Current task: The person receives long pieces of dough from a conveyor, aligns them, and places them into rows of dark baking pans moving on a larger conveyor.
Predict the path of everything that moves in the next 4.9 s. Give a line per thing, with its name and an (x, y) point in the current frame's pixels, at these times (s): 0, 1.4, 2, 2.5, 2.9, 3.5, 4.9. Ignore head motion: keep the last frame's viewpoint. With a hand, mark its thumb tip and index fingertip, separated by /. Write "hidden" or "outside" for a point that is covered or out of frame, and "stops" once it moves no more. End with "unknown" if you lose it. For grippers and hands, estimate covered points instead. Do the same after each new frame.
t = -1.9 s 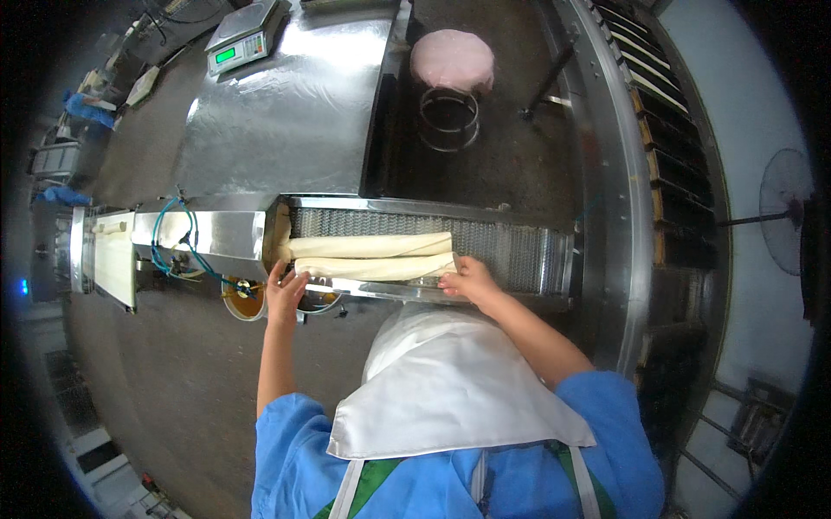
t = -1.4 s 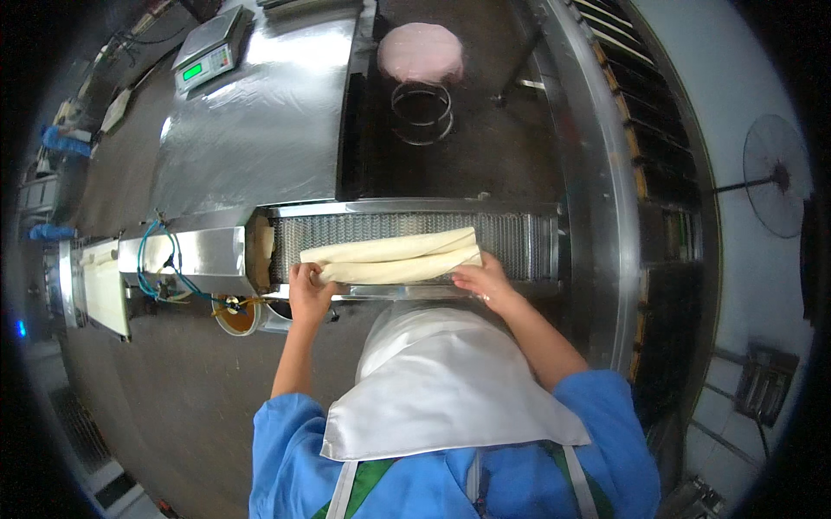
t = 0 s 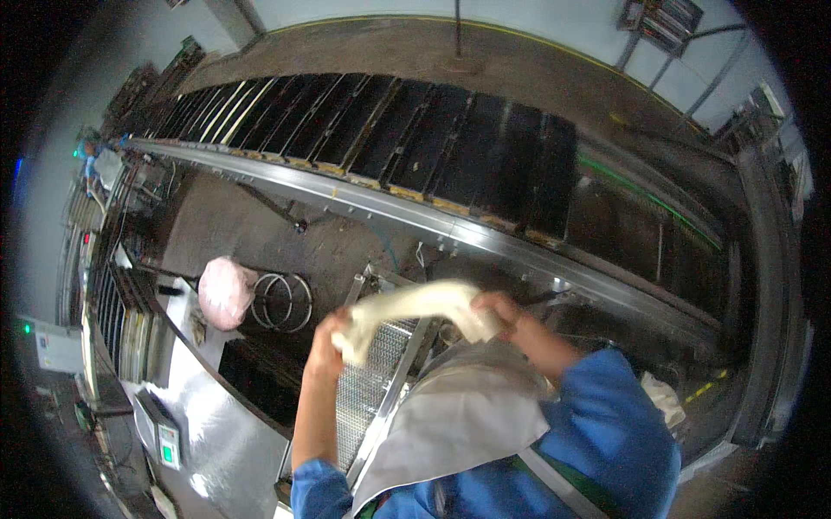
long pale dough roll: (413, 296) (505, 156) (509, 155) (518, 156) (521, 149) (514, 153) (548, 194)
long pale dough roll: (418, 309) (577, 126) (553, 171) stops
long pale dough roll: hidden (341, 398) (335, 391) (325, 384) (395, 181) (467, 150) (467, 150)
left hand: (337, 326)/(352, 312) (343, 433)/(323, 427) (331, 404)/(343, 402) (335, 390)/(334, 376) (448, 198)/(427, 156) (357, 355)/(336, 340) (400, 379)/(394, 358)
right hand: (472, 306)/(455, 305) (564, 150)/(564, 137) (507, 158)/(502, 142) (524, 133)/(533, 129) (506, 198)/(513, 180) (515, 184)/(523, 165) (363, 306)/(356, 310)

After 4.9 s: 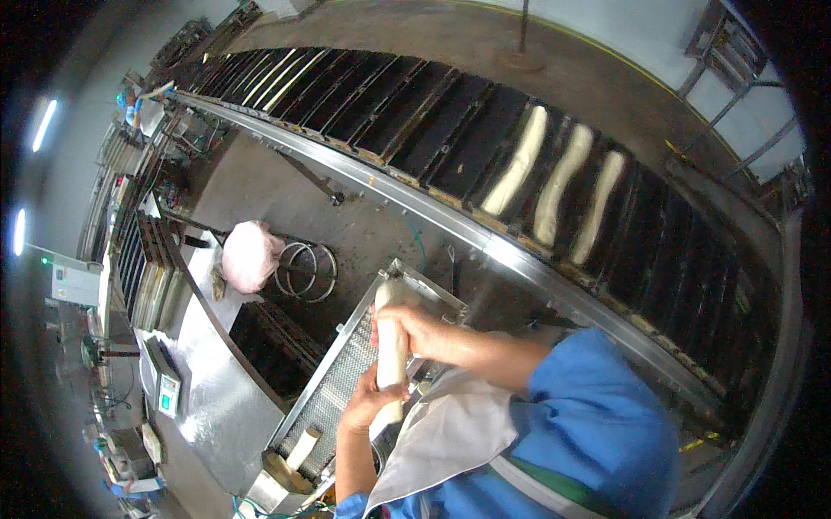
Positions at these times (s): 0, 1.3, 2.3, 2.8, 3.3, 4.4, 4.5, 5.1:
long pale dough roll: (391, 350) (531, 184) stops
long pale dough roll: (303, 449) (336, 419) (481, 188) (451, 190) (214, 387) (216, 441) stops
long pale dough roll: hidden hidden hidden hidden (300, 428) (350, 374) (348, 371) (299, 285)
dark multi-slot baking pan: (517, 162) (500, 156) (554, 206) (551, 202) (551, 219) (553, 216) (556, 218) (571, 223)
left hand: (402, 391)/(400, 368) (335, 443)/(328, 440) (459, 211)/(447, 205) (451, 197)/(460, 195) (204, 388)/(207, 377) (350, 392)/(352, 379) (353, 382)/(357, 367) (282, 304)/(302, 288)
right hand: (378, 313)/(371, 315) (441, 210)/(439, 194) (486, 256)/(491, 248) (492, 255)/(498, 250) (520, 239)/(527, 235) (510, 249)/(513, 237) (512, 248)/(515, 236) (533, 257)/(539, 244)

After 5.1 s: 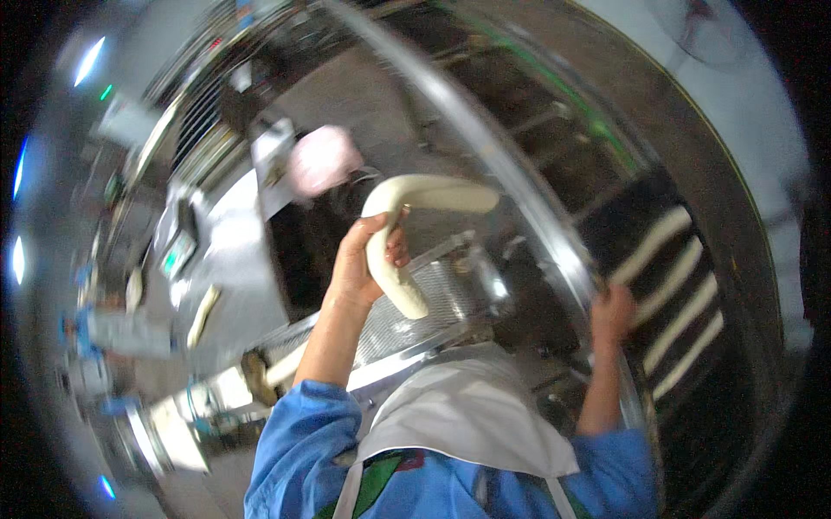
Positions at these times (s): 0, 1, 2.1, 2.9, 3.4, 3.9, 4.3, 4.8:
long pale dough roll: (387, 208) (211, 324) stops
long pale dough roll: (282, 368) (338, 351) (421, 11) stops
long pale dough roll: hidden hidden hidden (310, 359) (329, 354) (362, 357) (387, 354) (415, 344)
dark multi-slot baking pan: (665, 285) (642, 289) (672, 253) (615, 213) (448, 42) stops
left hand: (379, 218)/(404, 212) (332, 370)/(317, 353) (527, 215)/(518, 199) (342, 365)/(329, 338) (351, 353)/(340, 335) (390, 355)/(382, 331) (366, 376)/(357, 357) (394, 366)/(387, 352)
right hand: (601, 295)/(612, 287) (612, 282)/(621, 271) (591, 274)/(599, 262) (539, 197)/(540, 189) (511, 319)/(504, 312) (443, 329)/(431, 319) (448, 333)/(436, 315) (488, 335)/(487, 321)

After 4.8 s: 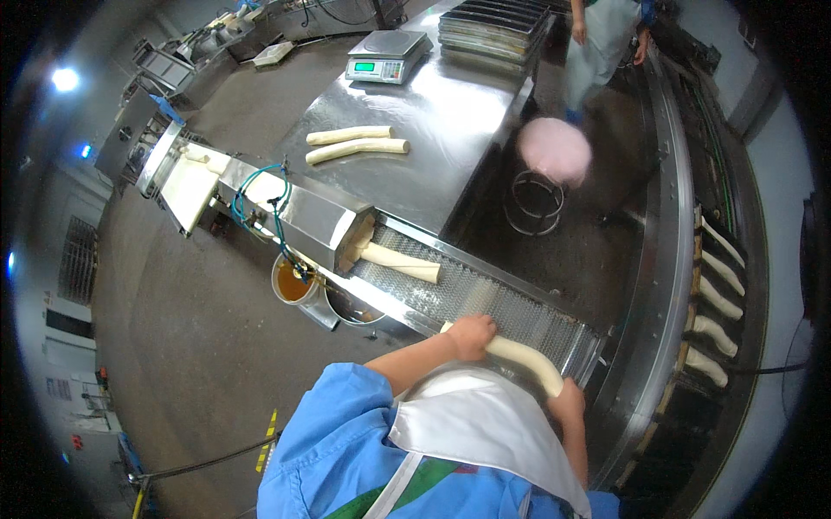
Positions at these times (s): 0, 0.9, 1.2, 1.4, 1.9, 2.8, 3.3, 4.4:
long pale dough roll: (509, 350) (491, 347) (441, 287) (432, 295) (475, 331) (546, 365) (540, 362) (674, 484)
long pale dough roll: (400, 262) (400, 262) (400, 262) (481, 279) (541, 332) (608, 401) (593, 385) (692, 459)
long pale dough roll: hidden hidden hidden hidden (436, 283) (436, 283) (436, 283) (499, 313)
left hand: (480, 348)/(487, 333) (449, 336)/(457, 324) (375, 254)/(382, 246) (371, 263)/(383, 254) (430, 313)/(432, 301) (498, 329)/(503, 334) (514, 332)/(514, 336) (491, 325)/(503, 300)
right hand: (554, 396)/(562, 387) (539, 393)/(550, 384) (495, 339)/(500, 329) (496, 331)/(493, 315) (518, 352)/(524, 340) (541, 413)/(571, 398) (562, 393)/(553, 382) (662, 479)/(665, 465)

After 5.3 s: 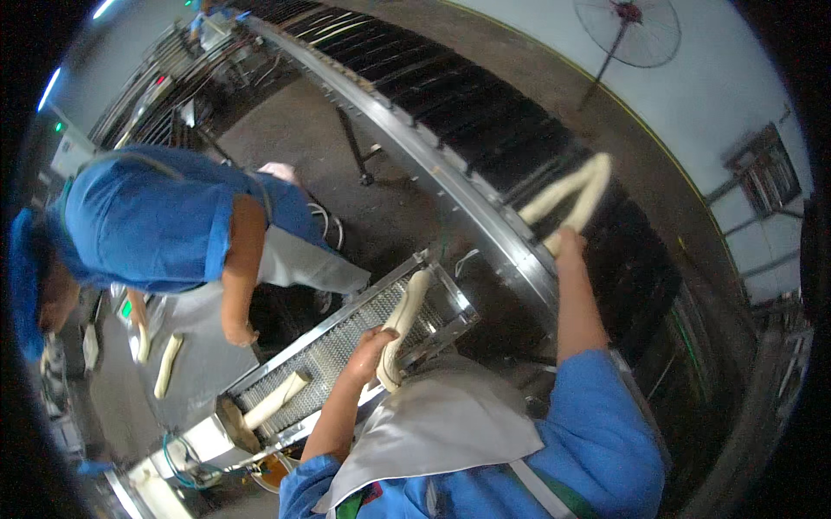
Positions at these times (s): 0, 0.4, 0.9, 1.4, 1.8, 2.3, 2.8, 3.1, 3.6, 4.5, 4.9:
long pale dough roll: (586, 205) (598, 215) (611, 243) (548, 186) stops
long pale dough roll: (401, 327) (372, 363) (334, 371) (396, 367) (597, 249) (571, 216) (603, 204) (638, 222) (666, 222) (554, 163) (554, 163)
long pale dough roll: (275, 400) (275, 400) (275, 400) (275, 400) (357, 348) (383, 335) (451, 293) (678, 260) (586, 190) stops
long pale dough roll: hidden hidden hidden (260, 407) (260, 407) (260, 407) (260, 407) (260, 407) (260, 407) (359, 350) (392, 334)
dark multi-slot baking pan: (604, 247) (604, 247) (604, 247) (604, 247) (604, 247) (569, 217) (592, 213) (614, 226) (637, 232) (550, 191) (555, 161)
left hand: (395, 335)/(397, 335) (406, 330)/(409, 329) (366, 349)/(374, 340) (496, 351)/(487, 306) (386, 350)/(374, 321) (370, 363)/(356, 352) (479, 285)/(472, 278) (650, 300)/(645, 263) (409, 329)/(413, 304) (348, 378)/(335, 362) (387, 367)/(375, 355)
right hand: (570, 244)/(569, 240) (586, 242)/(586, 234) (607, 236)/(616, 236) (491, 290)/(461, 284) (614, 214)/(611, 201) (554, 214)/(550, 215) (535, 222)/(547, 226) (545, 236)/(556, 240) (568, 267)/(581, 254) (534, 273)/(539, 254) (414, 336)/(411, 337)

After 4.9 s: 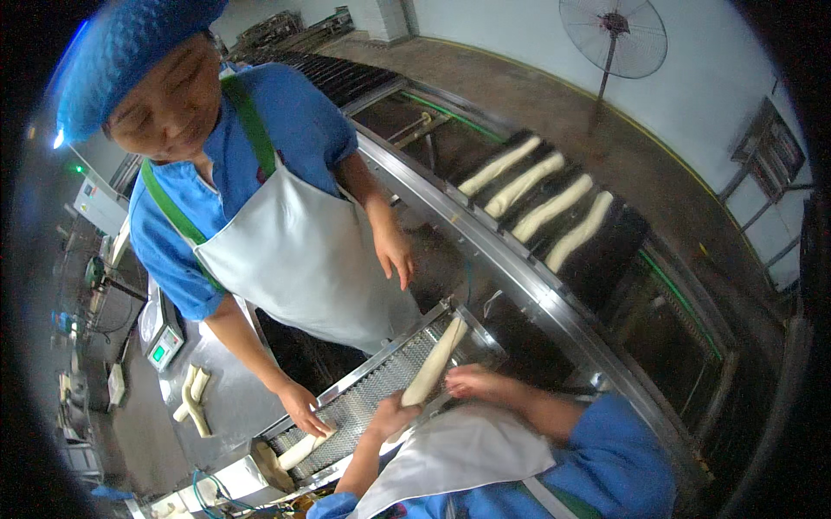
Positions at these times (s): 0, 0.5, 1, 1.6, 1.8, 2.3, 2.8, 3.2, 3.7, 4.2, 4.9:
long pale dough roll: (426, 376) (538, 289) (299, 289) (299, 289) (299, 289) (299, 289) hidden hidden hidden hidden hidden
long pale dough roll: hidden hidden hidden (256, 477) (256, 477) (256, 477) (275, 466) (285, 467) (317, 465) (338, 461) (367, 456)
left hand: (423, 408)/(412, 398) (420, 413)/(419, 396) (398, 432)/(393, 423) (383, 435)/(381, 429) (388, 433)/(385, 425) (352, 443)/(328, 441) (344, 434)/(329, 421) (386, 426)/(373, 406) (368, 448)/(353, 434) (408, 423)/(395, 407) (402, 434)/(389, 427)
right hand: (449, 377)/(445, 378) (523, 269)/(522, 260) (515, 285)/(524, 272) (532, 336)/(534, 329) (526, 332)/(528, 325) (521, 340)/(524, 334) (533, 357)/(536, 352) (543, 373)/(545, 369) (543, 366)/(544, 362) (447, 377)/(435, 370) (470, 387)/(460, 376)

